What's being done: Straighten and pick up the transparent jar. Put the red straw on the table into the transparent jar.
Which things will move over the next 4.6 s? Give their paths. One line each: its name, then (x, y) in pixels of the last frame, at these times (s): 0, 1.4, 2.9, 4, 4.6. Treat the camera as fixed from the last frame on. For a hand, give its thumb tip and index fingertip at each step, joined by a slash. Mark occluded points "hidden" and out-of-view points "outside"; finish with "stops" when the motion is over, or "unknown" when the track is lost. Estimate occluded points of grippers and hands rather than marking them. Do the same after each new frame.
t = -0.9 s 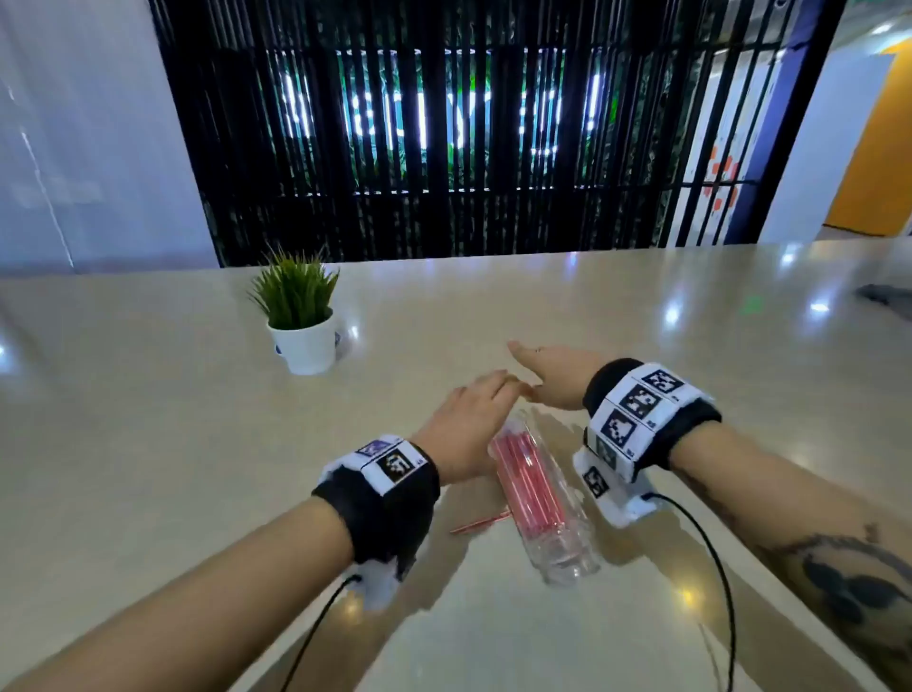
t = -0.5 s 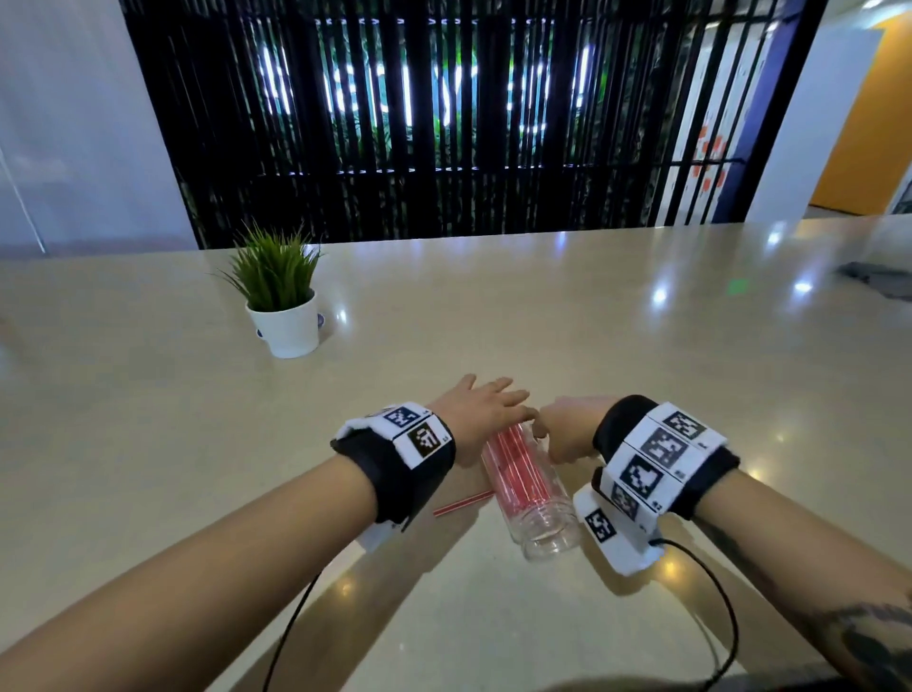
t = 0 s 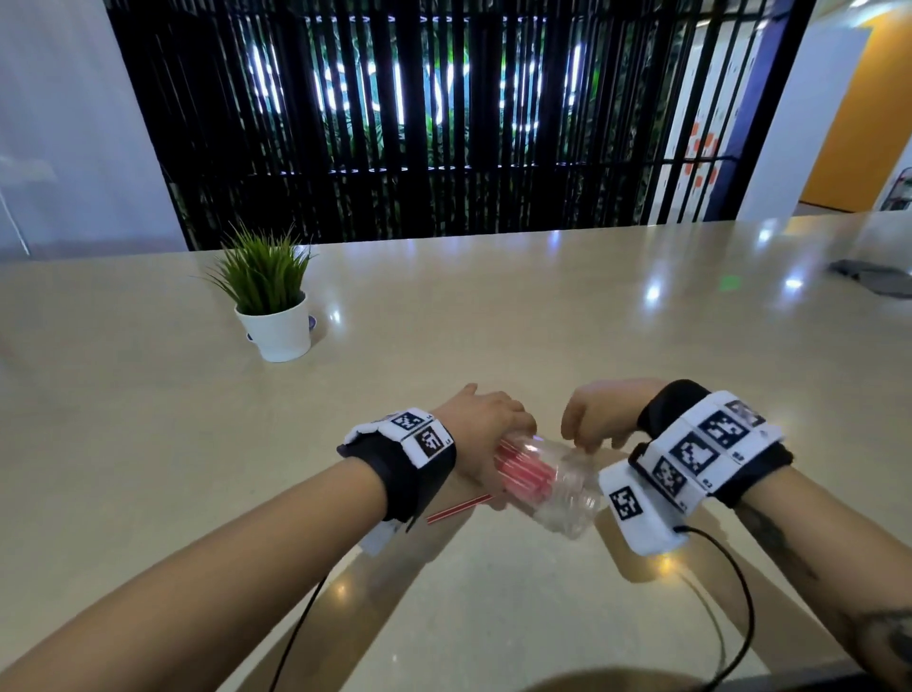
transparent jar with red straws: (536, 481) (429, 360) (402, 380) (396, 355) (383, 346)
red straw: (462, 508) (462, 508) (498, 381) (397, 242) hidden
left hand: (510, 496)/(534, 432) (466, 382)/(434, 332) (443, 397)/(406, 358) (431, 378)/(402, 339) (419, 362)/(391, 326)
right hand: (592, 436)/(568, 439) (450, 327)/(454, 318) (496, 368)/(486, 352) (396, 239)/(406, 235) (441, 299)/(428, 286)

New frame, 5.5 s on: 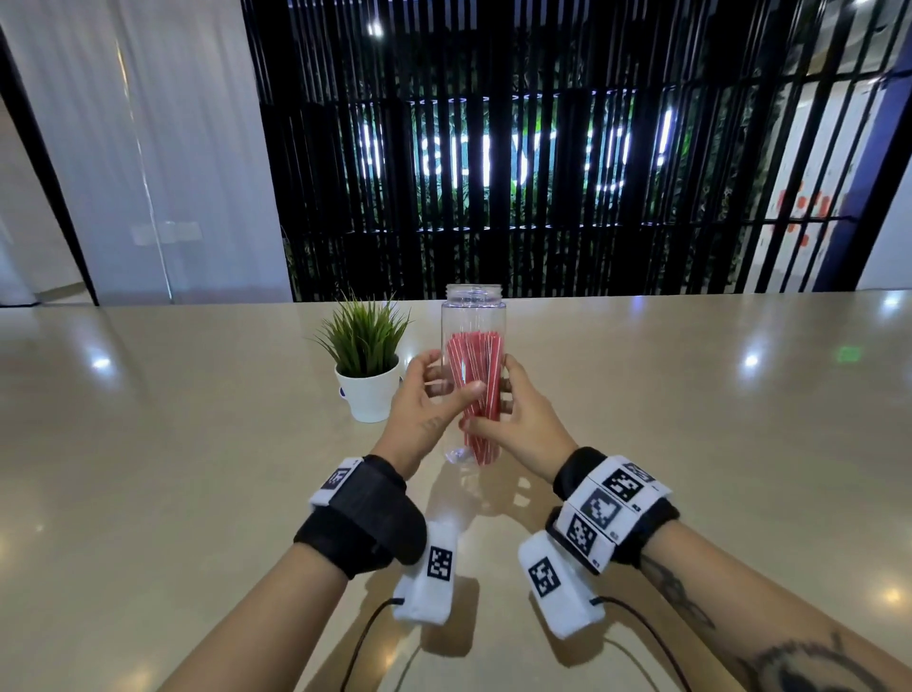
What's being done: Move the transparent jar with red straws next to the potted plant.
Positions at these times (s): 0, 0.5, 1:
transparent jar with red straws: (473, 375) (442, 365) (432, 387)
left hand: (481, 383)/(451, 349) (446, 376)/(423, 350) (440, 400)/(416, 374)
right hand: (461, 419)/(477, 358) (439, 398)/(451, 352) (437, 409)/(442, 379)

